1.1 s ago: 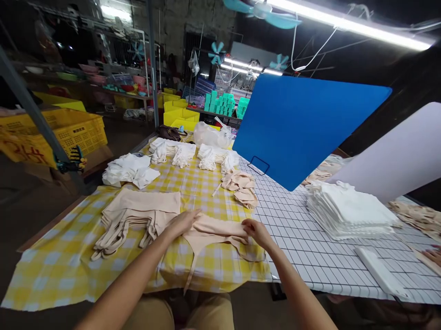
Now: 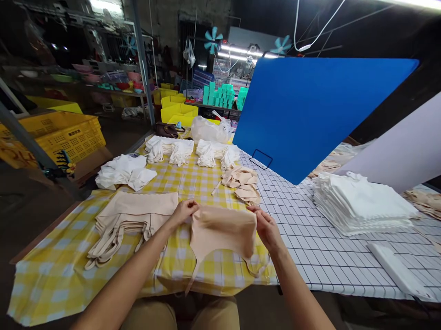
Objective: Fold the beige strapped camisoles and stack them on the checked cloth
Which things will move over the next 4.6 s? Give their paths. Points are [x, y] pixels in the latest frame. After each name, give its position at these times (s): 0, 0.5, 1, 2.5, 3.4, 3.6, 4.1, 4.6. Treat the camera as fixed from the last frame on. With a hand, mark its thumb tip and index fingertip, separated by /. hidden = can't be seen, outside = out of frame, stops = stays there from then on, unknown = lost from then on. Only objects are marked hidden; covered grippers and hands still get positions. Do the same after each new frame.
beige strapped camisole: [223, 229] [226, 239] [215, 233] [225, 232] [226, 245] [219, 229] [225, 256] [216, 241]
left hand: [201, 206]/[198, 211] [194, 213]/[190, 215] [180, 211]/[174, 216] [187, 228]/[176, 230] [178, 223]/[175, 224] [182, 219]/[179, 224] [166, 237]/[164, 239] [191, 218]/[195, 219]
right hand: [257, 212]/[253, 219] [274, 225]/[274, 233] [254, 249]/[257, 256] [270, 236]/[272, 243] [278, 230]/[292, 243] [261, 232]/[265, 238] [292, 250]/[304, 264] [240, 228]/[242, 231]

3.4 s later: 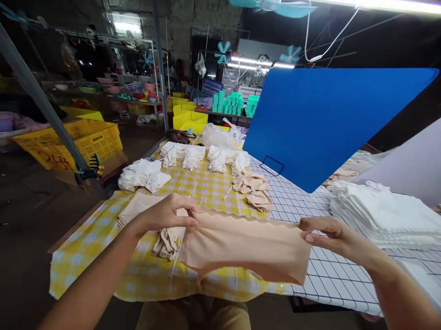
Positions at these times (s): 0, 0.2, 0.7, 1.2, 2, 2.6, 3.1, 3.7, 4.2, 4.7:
beige strapped camisole: [245, 246] [235, 231] [246, 254] [229, 245] [230, 231] stops
left hand: [200, 222]/[196, 223] [200, 220]/[197, 224] [193, 233]/[188, 235] [205, 221]/[208, 223] [219, 239]/[220, 225] [245, 256]/[245, 237] [246, 257]/[246, 236] [262, 261]/[265, 270] [266, 257]/[267, 266] [268, 264]/[268, 272]
right hand: [296, 234]/[310, 248] [278, 236]/[282, 243] [312, 253]/[324, 268] [253, 234]/[255, 237] [252, 274]/[255, 278] [297, 288]/[294, 285] [306, 271]/[302, 269] [287, 236]/[281, 232] [275, 248]/[267, 232] [270, 247]/[263, 246]

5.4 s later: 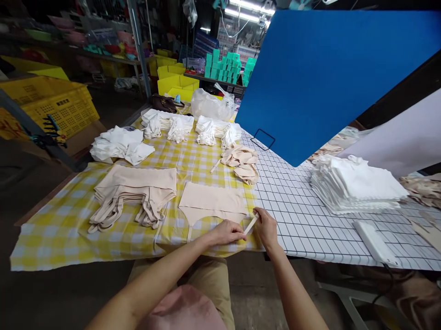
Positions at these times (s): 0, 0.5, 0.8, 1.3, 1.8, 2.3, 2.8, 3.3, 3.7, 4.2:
left hand: [245, 236]/[246, 241] [227, 212]/[228, 209] [225, 207]/[225, 210] [227, 206]/[227, 206] [228, 205]/[225, 208] [226, 205]/[224, 206] [225, 213]/[227, 211] [222, 219]/[227, 208] [193, 211]/[201, 201] [196, 225]/[202, 212]
right hand: [257, 213]/[251, 211] [252, 217]/[247, 207] [243, 213]/[237, 210] [234, 205]/[228, 205] [233, 203]/[227, 206] [229, 203]/[225, 206] [237, 215]/[234, 212] [243, 245]/[243, 237] [216, 259]/[213, 258] [196, 254]/[196, 250]

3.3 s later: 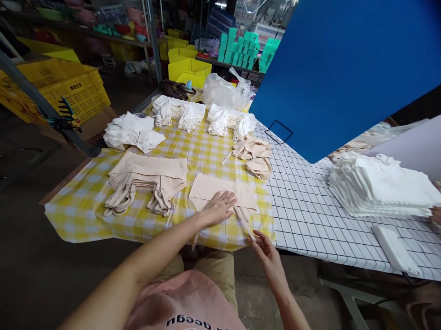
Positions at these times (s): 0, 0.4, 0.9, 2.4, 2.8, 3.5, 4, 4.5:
left hand: [232, 212]/[237, 201] [203, 202]/[211, 193] [206, 216]/[212, 204] [213, 205]/[214, 210] [210, 203]/[206, 213] [207, 209]/[203, 216] [207, 201]/[207, 204] [210, 196]/[212, 197]
right hand: [254, 241]/[253, 232] [225, 251]/[222, 249] [206, 245]/[206, 241] [212, 208]/[213, 216] [210, 208]/[211, 212] [208, 213]/[206, 210] [214, 204]/[212, 209] [216, 193]/[216, 198]

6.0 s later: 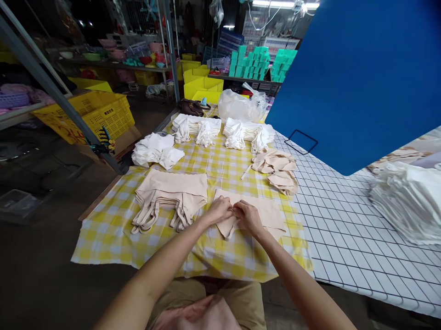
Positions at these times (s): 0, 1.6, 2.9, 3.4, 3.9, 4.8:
beige strapped camisole: [249, 213] [255, 200] [257, 235] [163, 223] [173, 186] [175, 183]
left hand: [233, 212]/[230, 213] [222, 183]/[222, 185] [204, 212]/[206, 217] [113, 194]/[122, 193] [152, 169]/[152, 173] [155, 169]/[149, 173]
right hand: [236, 208]/[233, 213] [283, 197]/[284, 199] [307, 242]/[298, 242] [222, 210]/[226, 224] [205, 178]/[205, 184] [215, 178]/[217, 178]

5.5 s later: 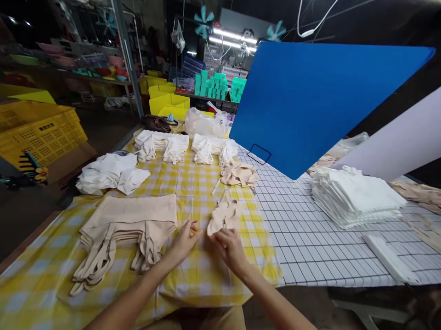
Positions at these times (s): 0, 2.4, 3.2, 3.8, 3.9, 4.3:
beige strapped camisole: [225, 216] [220, 273] [217, 299] [198, 304] [198, 304] [204, 311]
left hand: [199, 231]/[197, 222] [212, 255]/[214, 255] [215, 264]/[214, 271] [226, 279]/[209, 289] [235, 288]/[218, 299] [215, 316]/[194, 315]
right hand: [214, 238]/[213, 245] [209, 247]/[202, 240] [260, 281]/[240, 254] [253, 320]/[226, 284] [245, 317]/[215, 282] [243, 317]/[244, 297]

